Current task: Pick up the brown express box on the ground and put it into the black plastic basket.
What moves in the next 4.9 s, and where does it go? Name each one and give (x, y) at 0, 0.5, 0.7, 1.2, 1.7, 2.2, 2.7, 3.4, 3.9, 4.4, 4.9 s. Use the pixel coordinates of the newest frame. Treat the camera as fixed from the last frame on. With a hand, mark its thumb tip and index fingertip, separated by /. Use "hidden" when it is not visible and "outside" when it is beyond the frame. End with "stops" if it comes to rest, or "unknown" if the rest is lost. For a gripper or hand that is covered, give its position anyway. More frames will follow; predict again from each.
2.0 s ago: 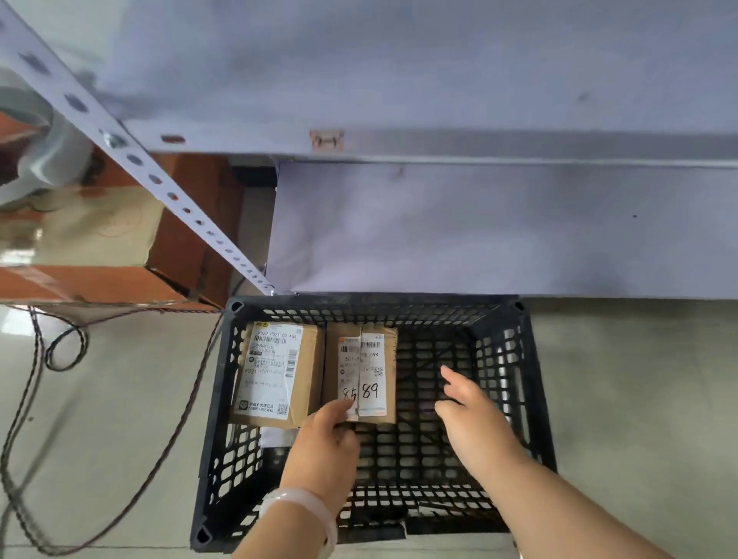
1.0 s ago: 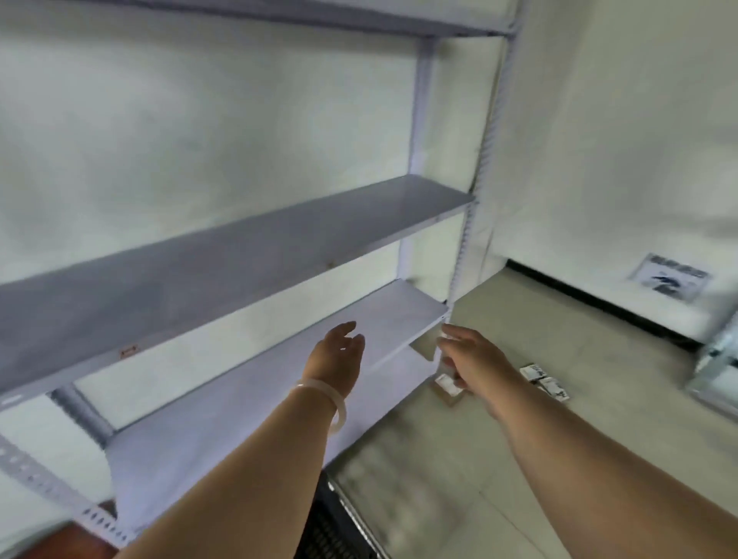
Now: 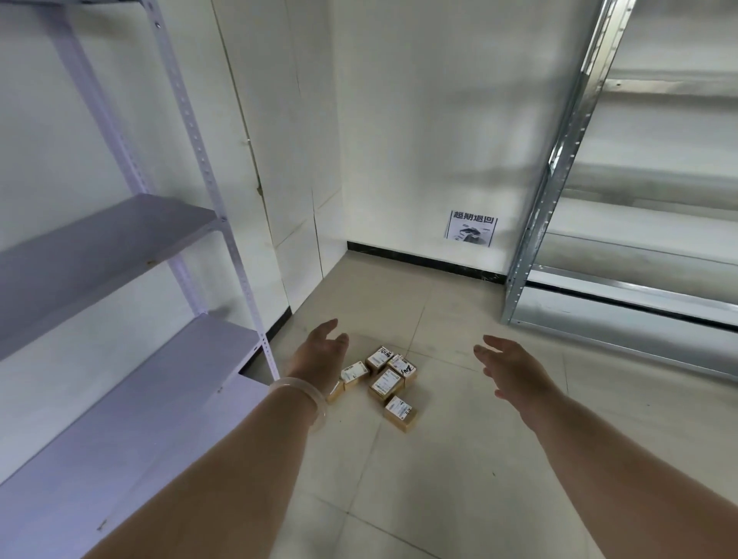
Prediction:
small brown express box with white label and handwritten characters: (400, 413) (400, 413) (400, 413) (400, 413) (400, 413) (401, 413) (389, 390) (338, 276) (291, 267) (86, 486) outside
left hand: (340, 332)/(339, 317) (368, 302)/(366, 294) (361, 293)/(359, 290) (368, 340)/(366, 336) (389, 391)/(384, 390) (396, 414)/(391, 404) (380, 393)/(375, 381) (319, 281)/(320, 268) (263, 282)/(255, 259) (13, 558)/outside outside
right hand: (473, 346)/(479, 338) (458, 310)/(465, 308) (439, 298)/(444, 299) (427, 339)/(431, 339) (421, 386)/(422, 382) (409, 408)/(404, 403) (399, 382)/(392, 379) (354, 264)/(344, 259) (311, 242)/(294, 237) (125, 415)/(84, 418) outside

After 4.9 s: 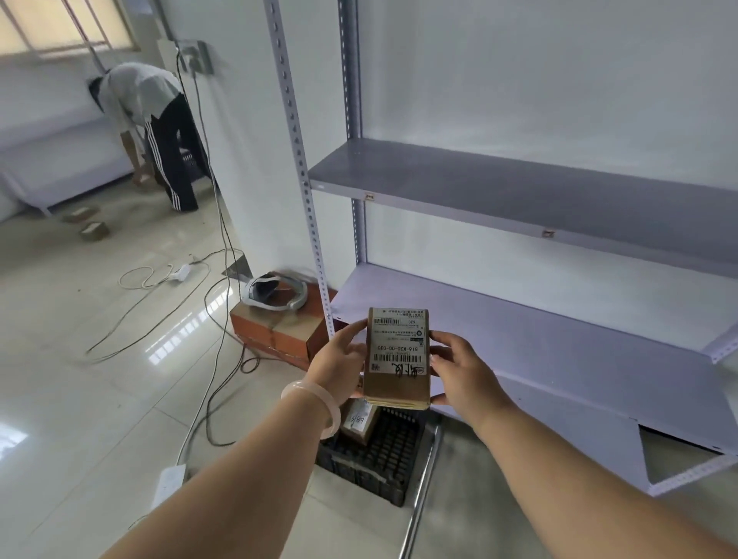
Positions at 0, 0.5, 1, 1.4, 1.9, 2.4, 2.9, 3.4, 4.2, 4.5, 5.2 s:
small brown express box with white label and handwritten characters: (398, 356) (397, 342) (378, 345) (337, 384) (340, 412) (344, 427) (349, 439) (346, 441) (348, 428) (348, 428) hidden
left hand: (360, 347)/(369, 320) (368, 336)/(372, 320) (359, 341)/(372, 323) (323, 381)/(335, 372) (329, 416)/(331, 403) (332, 428)/(334, 424) (335, 441)/(337, 446) (326, 446)/(329, 448) (339, 428)/(344, 422) (372, 357)/(376, 346) (483, 258)/(499, 243)
right hand: (434, 352)/(429, 331) (422, 336)/(416, 324) (403, 348)/(398, 337) (352, 392)/(358, 380) (353, 413)/(355, 402) (358, 422)/(369, 422) (365, 444)/(371, 441) (356, 446)/(365, 443) (371, 436)/(376, 431) (391, 368)/(402, 362) (502, 282)/(542, 278)

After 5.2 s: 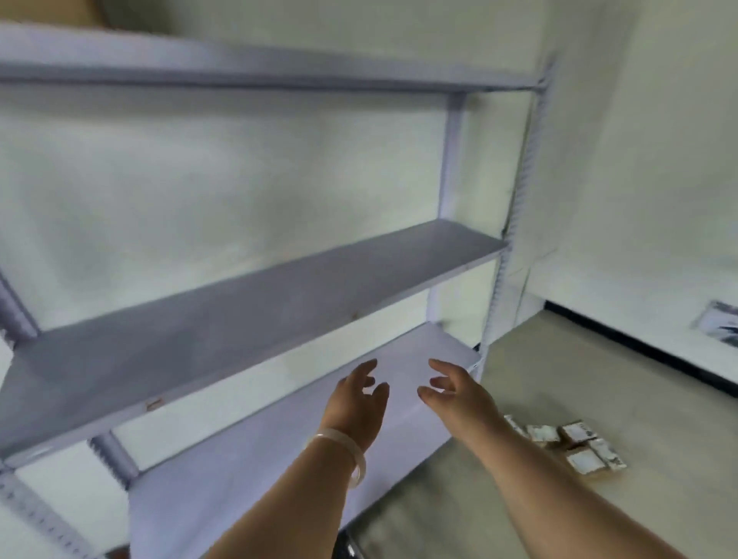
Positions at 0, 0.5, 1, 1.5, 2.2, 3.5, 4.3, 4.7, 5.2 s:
brown express box marked 4-1-7748: (585, 463) (585, 463) (585, 463) (585, 463) (585, 463) (583, 483) (599, 350) (633, 246) (652, 188)
left hand: (383, 378)/(375, 355) (668, 331)/(650, 310) outside (685, 328)/(679, 321) (622, 355)/(619, 353) (572, 471)/(567, 467) (581, 346)/(582, 337) (609, 243)/(616, 226) (637, 181)/(632, 159)
right hand: (418, 385)/(427, 359) outside outside outside (708, 390)/(709, 392) (598, 485)/(597, 481) (619, 345)/(612, 337) (656, 240)/(654, 228) (686, 174)/(674, 157)

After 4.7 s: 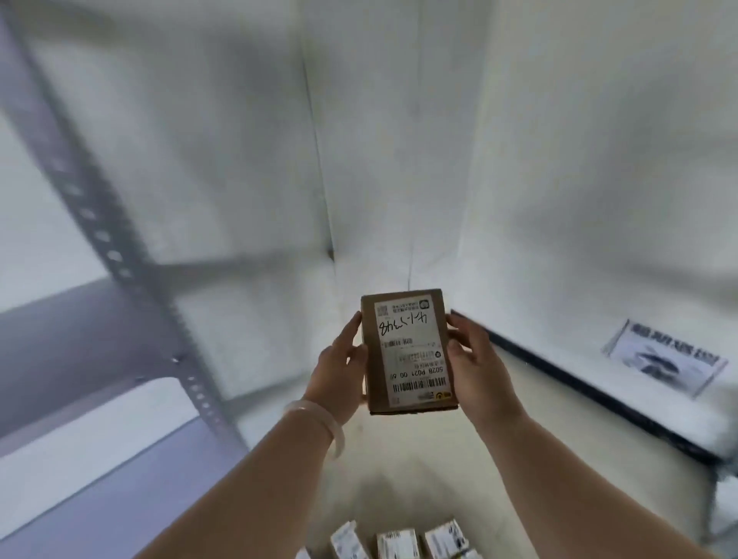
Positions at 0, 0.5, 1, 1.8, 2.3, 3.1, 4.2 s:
brown express box marked 4-1-7748: (408, 352) outside hidden hidden hidden hidden outside
left hand: (360, 345)/(368, 309) outside unknown
right hand: (450, 339)/(439, 318) (66, 357)/(10, 223) unknown

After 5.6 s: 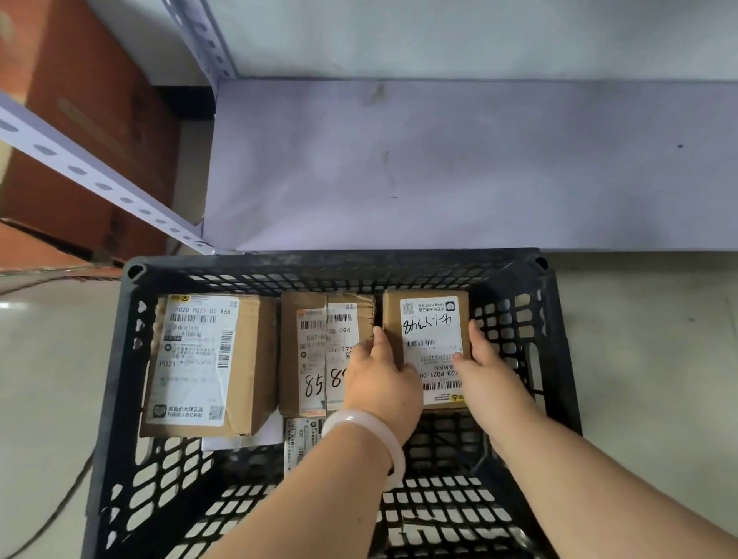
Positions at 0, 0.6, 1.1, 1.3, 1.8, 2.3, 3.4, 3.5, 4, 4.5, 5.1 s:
left hand: (407, 361)/(379, 320) (417, 384)/(384, 333) (400, 358)/(385, 307) (377, 341)/(360, 283) unknown
right hand: (456, 349)/(469, 312) (441, 375)/(452, 329) (465, 356)/(476, 307) (529, 353)/(524, 299) unknown

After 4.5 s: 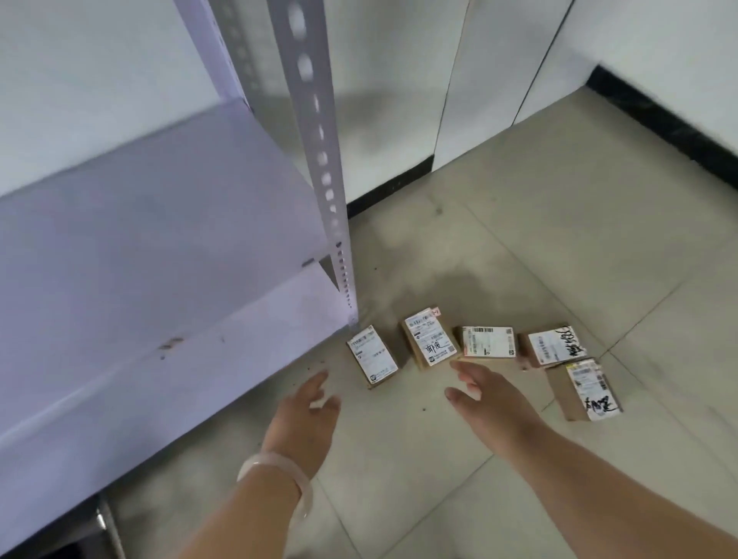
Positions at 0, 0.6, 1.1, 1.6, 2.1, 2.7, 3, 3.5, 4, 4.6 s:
brown express box with plain white printed label: (374, 355) (374, 355) (373, 355) (383, 421) (400, 432) hidden hidden hidden hidden hidden
left hand: (335, 391)/(330, 367) (366, 385)/(355, 365) (365, 370)/(346, 350) (360, 417)/(361, 404) (362, 427)/(363, 401) unknown
right hand: (447, 386)/(449, 357) (392, 376)/(396, 354) (390, 361)/(396, 342) (392, 414)/(395, 403) (415, 423)/(419, 388) unknown

